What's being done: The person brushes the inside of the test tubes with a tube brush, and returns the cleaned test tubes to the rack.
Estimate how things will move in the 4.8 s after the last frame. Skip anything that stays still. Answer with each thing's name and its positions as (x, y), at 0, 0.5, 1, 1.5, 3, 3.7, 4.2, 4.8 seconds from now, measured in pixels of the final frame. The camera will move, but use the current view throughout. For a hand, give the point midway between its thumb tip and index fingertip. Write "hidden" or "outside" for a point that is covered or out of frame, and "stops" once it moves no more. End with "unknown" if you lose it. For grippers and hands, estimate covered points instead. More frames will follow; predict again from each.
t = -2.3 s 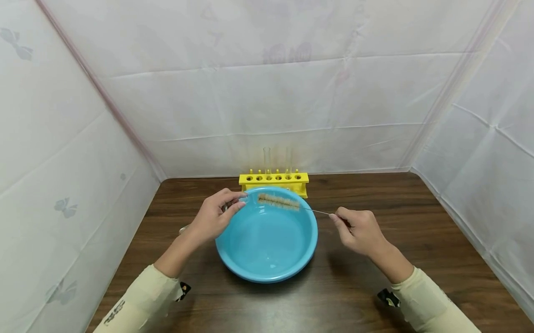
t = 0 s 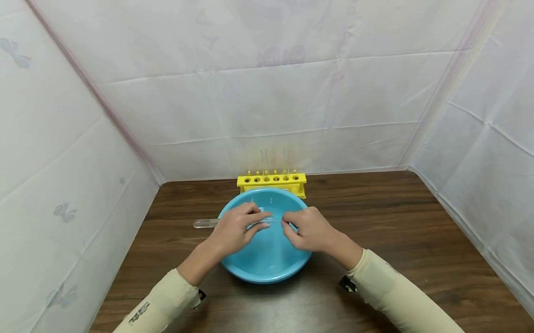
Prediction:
clear glass test tube: (233, 222) (234, 222) (229, 220) (229, 223) (219, 225) (218, 228) (216, 233) (215, 235)
wire test tube brush: (252, 221) (238, 222) (233, 220) (234, 223) (258, 226) (270, 226) (279, 229) (280, 227)
left hand: (264, 223) (265, 222) (260, 222) (257, 227) (248, 229) (247, 229) (245, 231) (244, 232)
right hand: (282, 229) (273, 225) (268, 226) (271, 230) (284, 232) (297, 232) (305, 232) (309, 228)

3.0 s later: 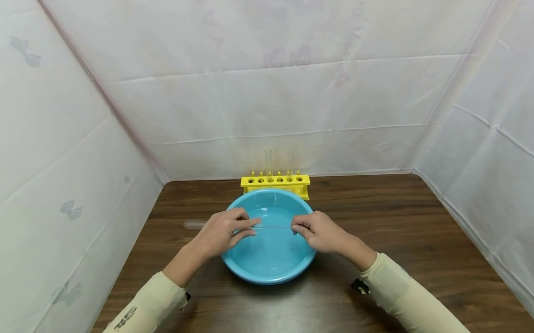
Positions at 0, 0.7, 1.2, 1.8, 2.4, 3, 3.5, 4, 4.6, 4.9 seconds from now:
clear glass test tube: (223, 225) (221, 228) (220, 233) (219, 235) (222, 233) (231, 233) (240, 234) (238, 231) (239, 236) (238, 236)
wire test tube brush: (262, 227) (274, 227) (282, 230) (284, 228) (286, 226) (265, 232) (249, 234) (243, 231) (246, 235) (252, 235)
left hand: (251, 230) (251, 230) (249, 232) (247, 232) (250, 232) (258, 236) (267, 237) (266, 233) (266, 235) (261, 234)
right hand: (288, 233) (301, 233) (309, 234) (313, 229) (312, 230) (295, 237) (278, 241) (274, 237) (280, 239) (286, 237)

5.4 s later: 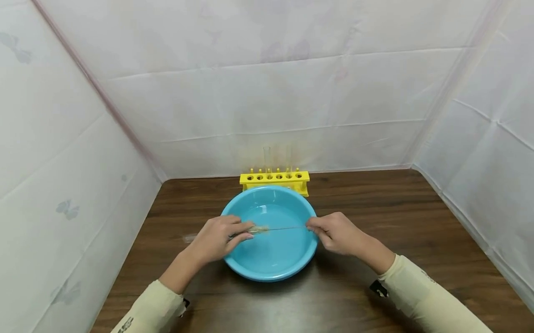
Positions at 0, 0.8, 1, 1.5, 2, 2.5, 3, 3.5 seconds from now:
clear glass test tube: (220, 235) (219, 230) (219, 230) (219, 230) (233, 233) (238, 232) stops
wire test tube brush: (276, 228) (284, 226) (285, 224) (283, 226) (265, 232) (250, 231) (246, 232) (245, 235)
left hand: (247, 233) (245, 231) (246, 229) (249, 232) (260, 234) (263, 233) stops
right hand: (303, 233) (312, 229) (313, 227) (308, 231) (294, 236) (283, 237) stops

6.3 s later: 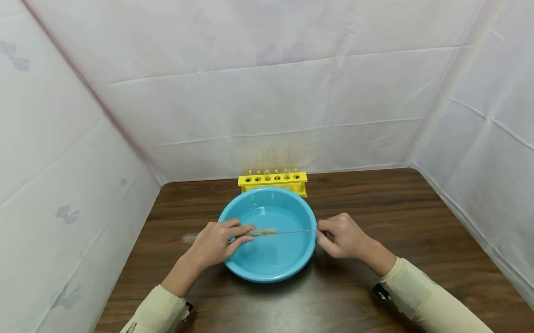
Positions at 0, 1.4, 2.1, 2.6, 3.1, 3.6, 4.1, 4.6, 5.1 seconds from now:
clear glass test tube: (219, 236) (240, 237) (238, 240) (218, 238) (219, 237) (214, 238) (211, 238) (221, 235) (229, 235)
wire test tube brush: (283, 232) (245, 237) (246, 240) (269, 234) (279, 235) (285, 229) (284, 223) (276, 224) (255, 231)
left hand: (247, 236) (267, 237) (265, 242) (246, 236) (246, 238) (240, 237) (238, 234) (249, 232) (256, 234)
right hand: (316, 237) (280, 241) (283, 248) (300, 241) (314, 239) (320, 232) (319, 221) (309, 223) (285, 229)

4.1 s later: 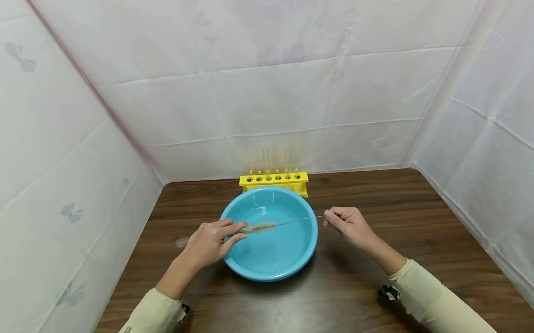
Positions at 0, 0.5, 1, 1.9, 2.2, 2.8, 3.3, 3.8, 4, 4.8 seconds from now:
clear glass test tube: (213, 237) (222, 234) (230, 234) (232, 236) (233, 235) (233, 238) (228, 239) (224, 236) (222, 236) (219, 234)
wire test tube brush: (285, 223) (277, 224) (256, 230) (239, 234) (243, 234) (259, 236) (271, 236) (279, 232) (281, 230) (273, 228)
left hand: (240, 233) (250, 231) (257, 233) (257, 234) (259, 236) (258, 239) (252, 238) (250, 236) stops
right hand: (320, 221) (309, 222) (286, 228) (272, 234) (279, 237) (294, 244) (304, 242) (315, 237) (319, 236) (302, 233)

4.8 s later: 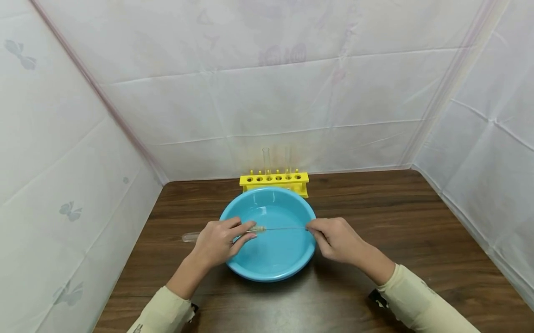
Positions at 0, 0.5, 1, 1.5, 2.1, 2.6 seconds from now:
clear glass test tube: (219, 234) (218, 232) (229, 225) (238, 226) (237, 231) (226, 230)
wire test tube brush: (273, 228) (268, 226) (252, 224) (242, 226) (241, 232) (251, 232)
left hand: (250, 233) (250, 230) (258, 226) (266, 229) (264, 236) (255, 235)
right hand: (302, 233) (295, 231) (279, 230) (275, 232) (273, 241) (279, 237)

